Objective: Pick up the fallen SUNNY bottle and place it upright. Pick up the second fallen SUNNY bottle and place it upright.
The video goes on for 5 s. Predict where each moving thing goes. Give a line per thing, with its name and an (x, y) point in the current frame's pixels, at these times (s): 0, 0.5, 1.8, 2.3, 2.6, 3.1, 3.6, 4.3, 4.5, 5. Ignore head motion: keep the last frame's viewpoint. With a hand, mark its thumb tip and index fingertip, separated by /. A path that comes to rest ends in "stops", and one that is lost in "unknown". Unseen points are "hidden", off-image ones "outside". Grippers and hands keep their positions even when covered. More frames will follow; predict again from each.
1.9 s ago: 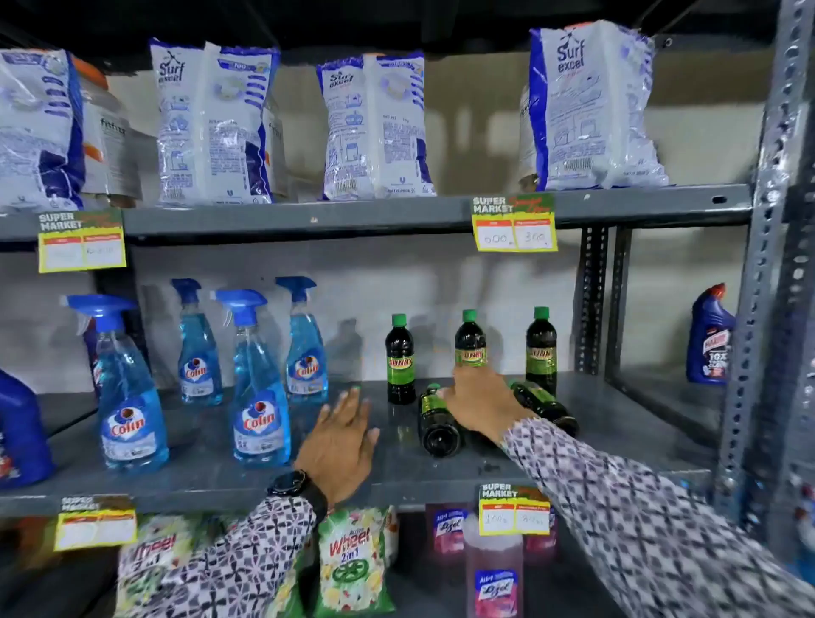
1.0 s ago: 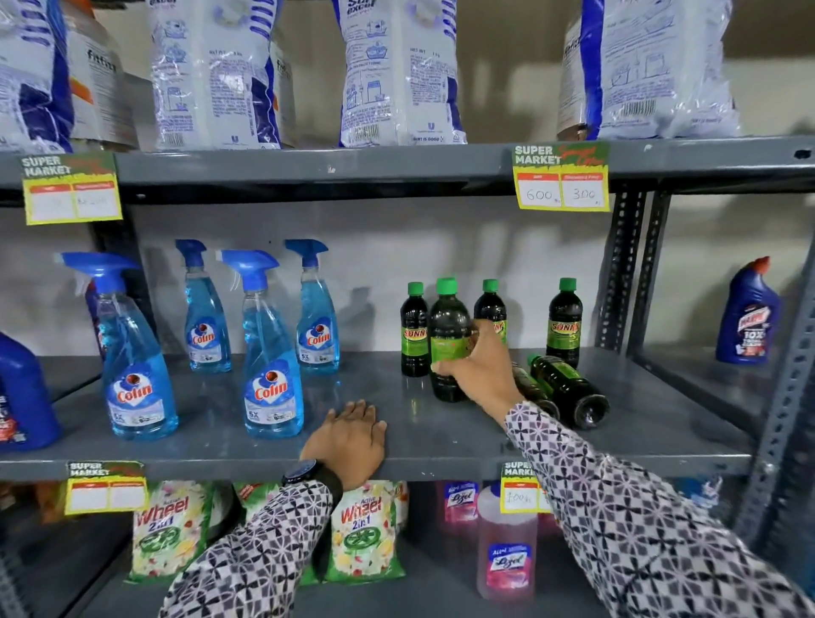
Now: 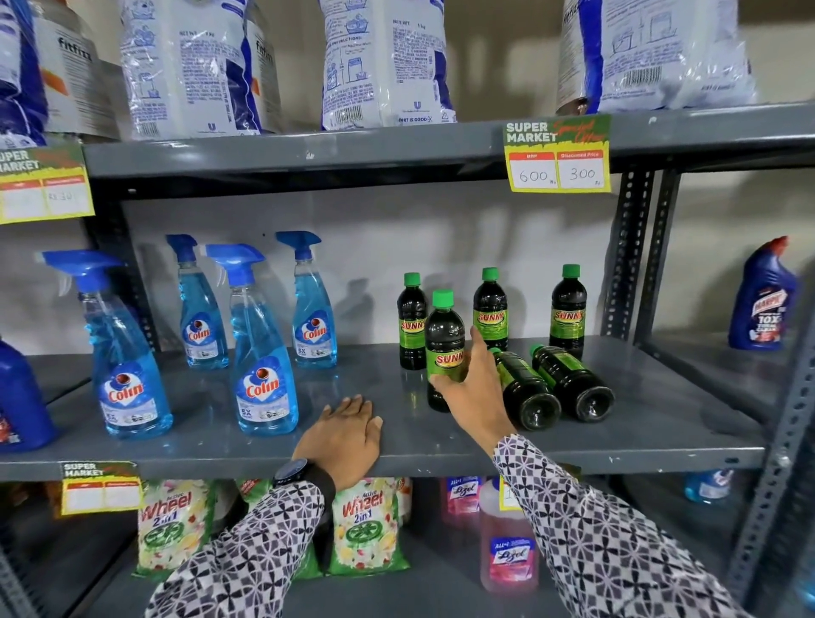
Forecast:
dark SUNNY bottle with green cap: (444, 354) (444, 354) (443, 380) stops
dark SUNNY bottle with green cap: (523, 389) (523, 389) (523, 389) (512, 390) (501, 327) (501, 347) (498, 347) (499, 348) (498, 348) (519, 378)
right hand: (433, 380)/(474, 328) (418, 391)/(463, 337) (523, 362)/(530, 357) (484, 378)/(506, 370) (482, 344)/(499, 325) (488, 370)/(503, 334) (472, 379)/(503, 341) (469, 378)/(507, 337) (483, 377)/(509, 339) (506, 413)/(525, 368)

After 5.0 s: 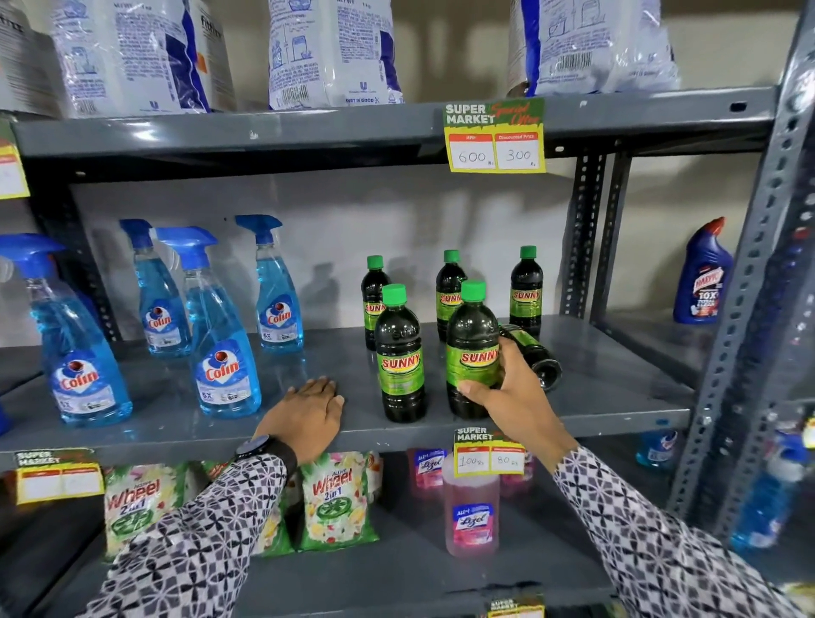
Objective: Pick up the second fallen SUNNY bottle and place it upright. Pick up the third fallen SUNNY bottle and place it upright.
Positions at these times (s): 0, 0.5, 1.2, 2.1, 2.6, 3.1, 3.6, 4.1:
dark SUNNY bottle with green cap: (530, 358) (530, 358) (522, 345) (533, 325) (534, 325) (553, 347) stops
right hand: (460, 387)/(478, 344) (546, 320)/(549, 303) (506, 336)/(527, 340) (517, 357)/(535, 319) (507, 357)/(534, 322) (535, 383)/(559, 338) (538, 388)/(562, 341) (537, 387)/(566, 342)

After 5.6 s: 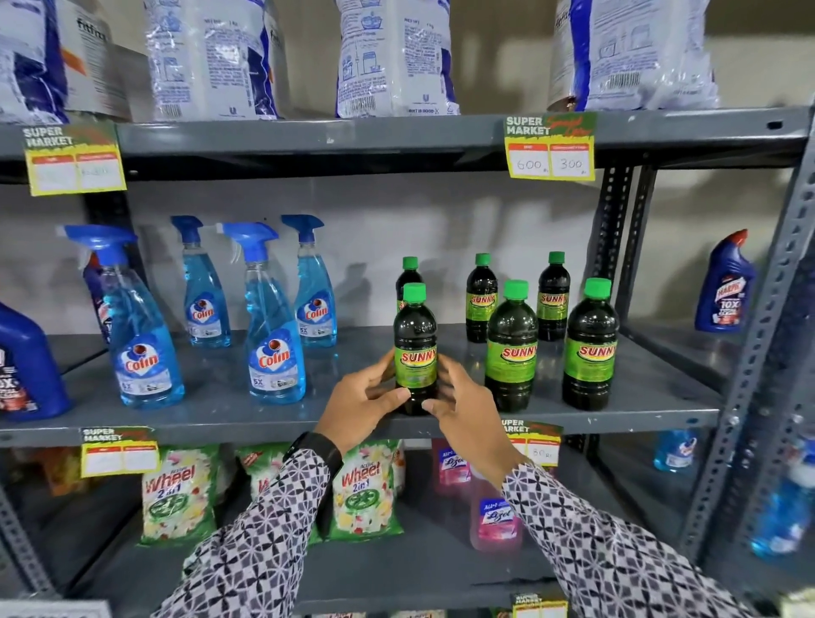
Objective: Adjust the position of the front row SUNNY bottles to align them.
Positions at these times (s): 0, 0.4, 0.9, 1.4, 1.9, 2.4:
dark SUNNY bottle with green cap: (512, 349) (512, 349) (523, 348) stops
dark SUNNY bottle with green cap: (591, 347) (591, 347) (591, 347) (591, 347) (591, 347) (623, 343)
left hand: (407, 396)/(396, 351) (477, 390)/(474, 361) (521, 378)/(501, 339) (522, 380)/(500, 340) (599, 379)/(565, 350) (621, 373)/(596, 337)
right hand: (429, 403)/(437, 353) (534, 391)/(541, 358) (532, 393)/(536, 346) (550, 395)/(556, 354) (605, 388)/(612, 345) (631, 386)/(631, 343)

